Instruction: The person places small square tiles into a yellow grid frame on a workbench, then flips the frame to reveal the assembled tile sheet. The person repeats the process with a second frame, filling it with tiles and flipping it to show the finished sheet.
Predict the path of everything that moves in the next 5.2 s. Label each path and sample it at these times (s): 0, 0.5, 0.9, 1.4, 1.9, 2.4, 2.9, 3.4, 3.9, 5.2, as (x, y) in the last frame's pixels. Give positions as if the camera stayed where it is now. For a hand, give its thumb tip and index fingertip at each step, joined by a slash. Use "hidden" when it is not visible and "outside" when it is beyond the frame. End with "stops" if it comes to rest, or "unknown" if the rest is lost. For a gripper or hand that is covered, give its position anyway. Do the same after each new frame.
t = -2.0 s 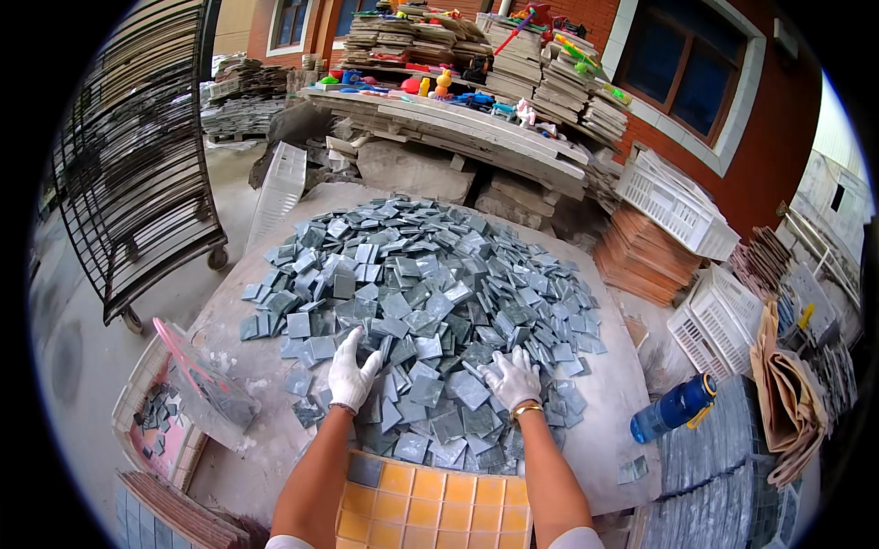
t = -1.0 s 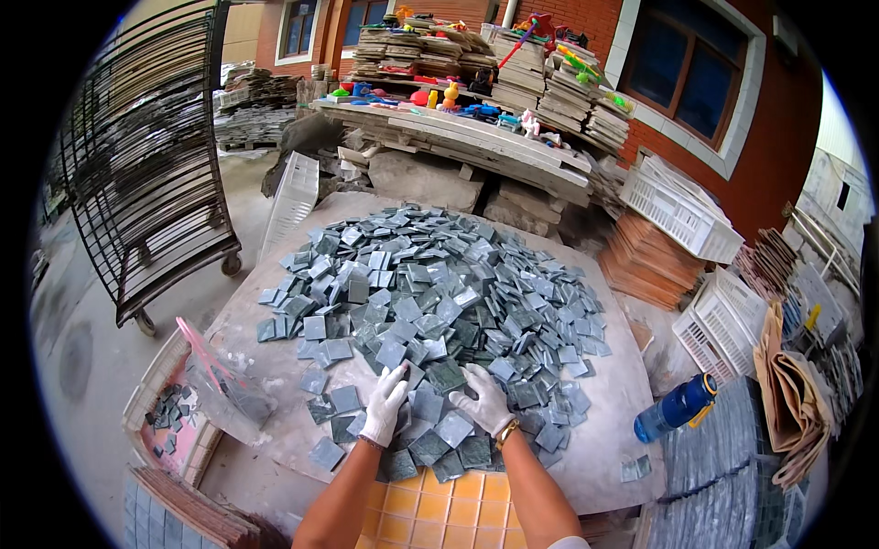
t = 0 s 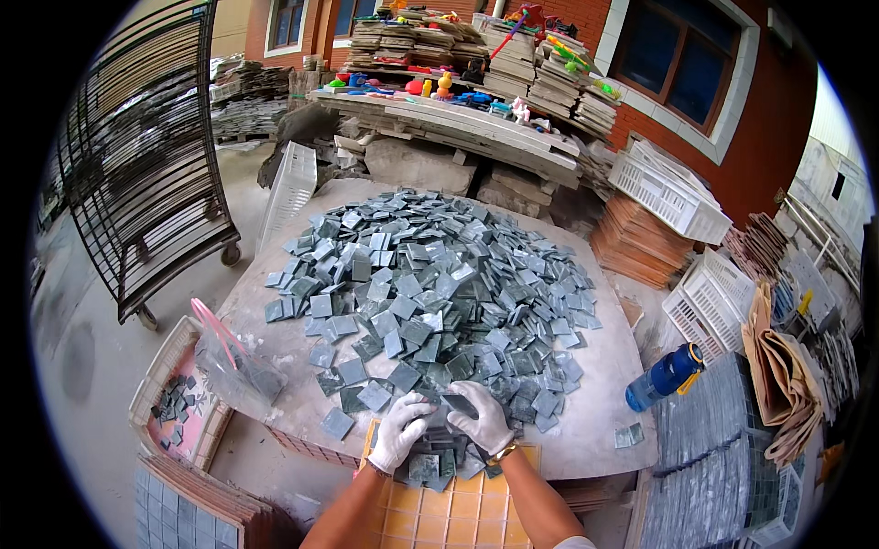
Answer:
bunch of gray-green square tiles: (438, 446) (494, 499) (457, 519) (448, 503) stops
gray-green square tile: hidden hidden hidden outside outside outside (516, 548) outside outside outside
left hand: (426, 423)/(431, 406) (428, 497)/(429, 467) (437, 469)/(427, 432) outside/(395, 538) outside/(400, 541) outside/(387, 543) outside/(387, 542) outside/(369, 545) outside outside/(411, 525)
right hand: (447, 415)/(454, 384) (436, 516)/(452, 484) (442, 460)/(454, 427) (497, 543)/(502, 525) outside/(455, 539) outside/(474, 538) outside/(520, 526) outside outside outside/(499, 540)

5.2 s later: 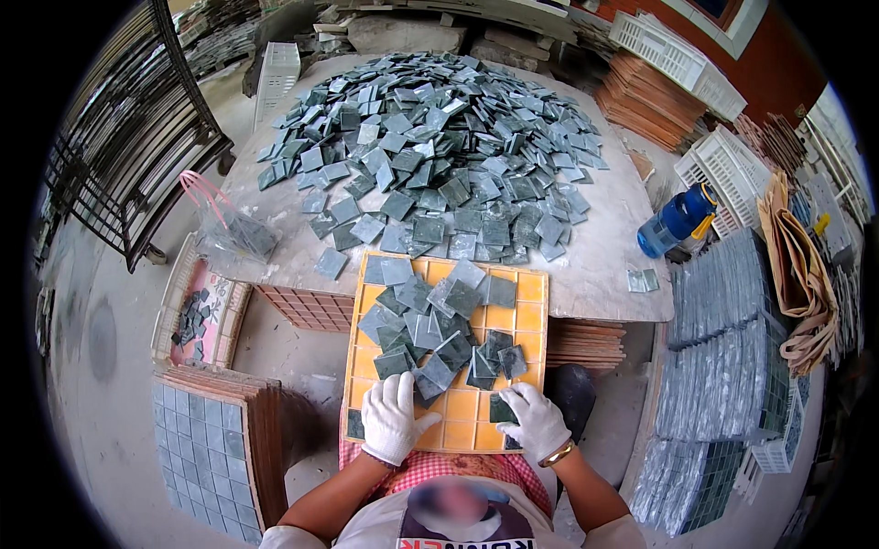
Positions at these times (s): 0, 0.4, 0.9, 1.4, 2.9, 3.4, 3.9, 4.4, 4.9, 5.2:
dark green square tile: (503, 408) (498, 438) (489, 435) hidden hidden (489, 436) stops
gray square tile: (423, 391) (401, 413) (394, 434) (393, 430) hidden hidden hidden hidden hidden hidden
blue-gray square tile: hidden (438, 371) (438, 371) (438, 371) (438, 371) (438, 368) (424, 402) stops
gray-green square tile: (481, 372) (481, 372) (481, 372) (481, 372) (481, 372) (480, 374) (493, 363) (462, 410) stops
left hand: (431, 418)/(409, 377) (396, 436)/(390, 401) (386, 452)/(389, 422) (391, 444)/(390, 405) (423, 450)/(427, 423) (436, 397)/(427, 361) (417, 420)/(420, 387) (418, 404)/(417, 391) (421, 417)/(421, 387) (423, 419)/(428, 391)
right hand: (500, 427)/(505, 394) (494, 455)/(499, 422) (485, 452)/(486, 423) (438, 417)/(435, 393) (462, 433)/(457, 420) (470, 394)/(478, 364) (483, 375)/(486, 361) (463, 426)/(468, 393) (461, 419)/(471, 385) (511, 377)/(524, 348)

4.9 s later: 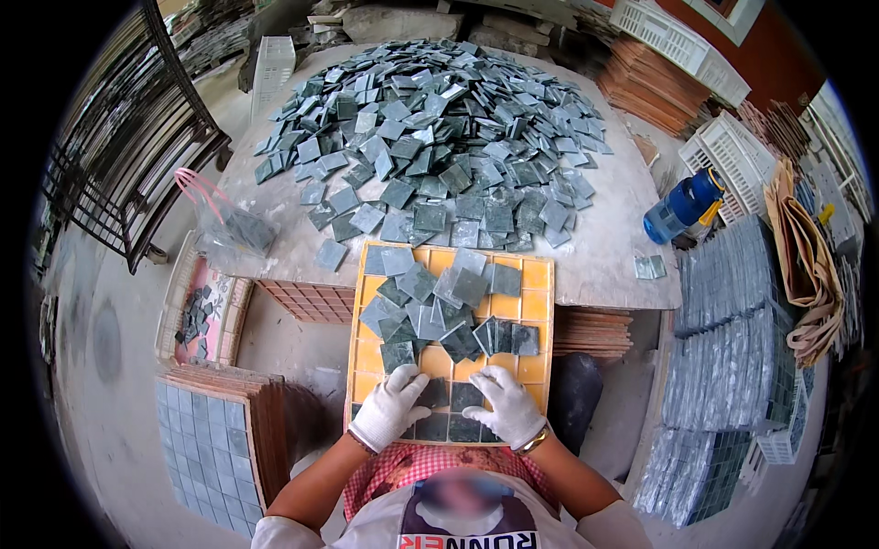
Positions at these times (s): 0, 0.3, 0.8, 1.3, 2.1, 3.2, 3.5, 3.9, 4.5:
dark slate square tile: (526, 339) (523, 339) (527, 345) (528, 382) (529, 288) stops
mottled green square tile: (398, 355) (398, 355) (398, 358) (397, 361) (369, 376) (375, 394) (370, 382) (364, 383) (371, 388)
dark green square tile: (503, 336) (503, 336) (503, 336) (503, 336) (531, 327) (540, 385) (541, 388) (540, 390) (531, 395)
left hand: (425, 409)/(425, 378) (427, 411)/(432, 383) (392, 376)/(388, 335) (385, 364)/(381, 350) (371, 397)/(365, 361) (379, 416)/(371, 378) (365, 399)/(361, 377) (353, 379)/(352, 354) (365, 410)/(364, 376)
right hand: (466, 410)/(475, 376) (516, 367)/(529, 337) (518, 366)/(533, 330) (538, 378)/(535, 364) (527, 349)/(521, 326) (552, 378)/(547, 372) (553, 380)/(547, 371) (552, 381)/(546, 375) (541, 393)/(542, 378)

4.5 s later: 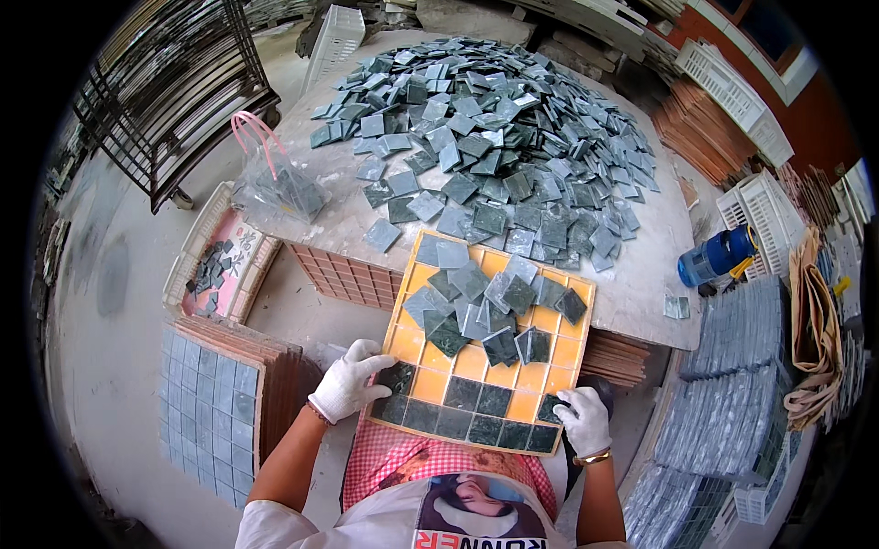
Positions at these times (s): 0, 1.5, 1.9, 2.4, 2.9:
dark green square tile: (552, 409) (523, 408) (535, 408) stops
gray-green square tile: (534, 346) (534, 346) (534, 346) (550, 342) (570, 379)
left hand: (384, 396)/(390, 362) (381, 395)/(387, 362) (378, 386)/(391, 360) (491, 375)/(502, 327) (493, 393)/(512, 361)
right hand: (558, 409)/(562, 394) (522, 423)/(526, 396) (533, 390)/(537, 363) (527, 359)/(552, 325) (555, 393)/(557, 369)

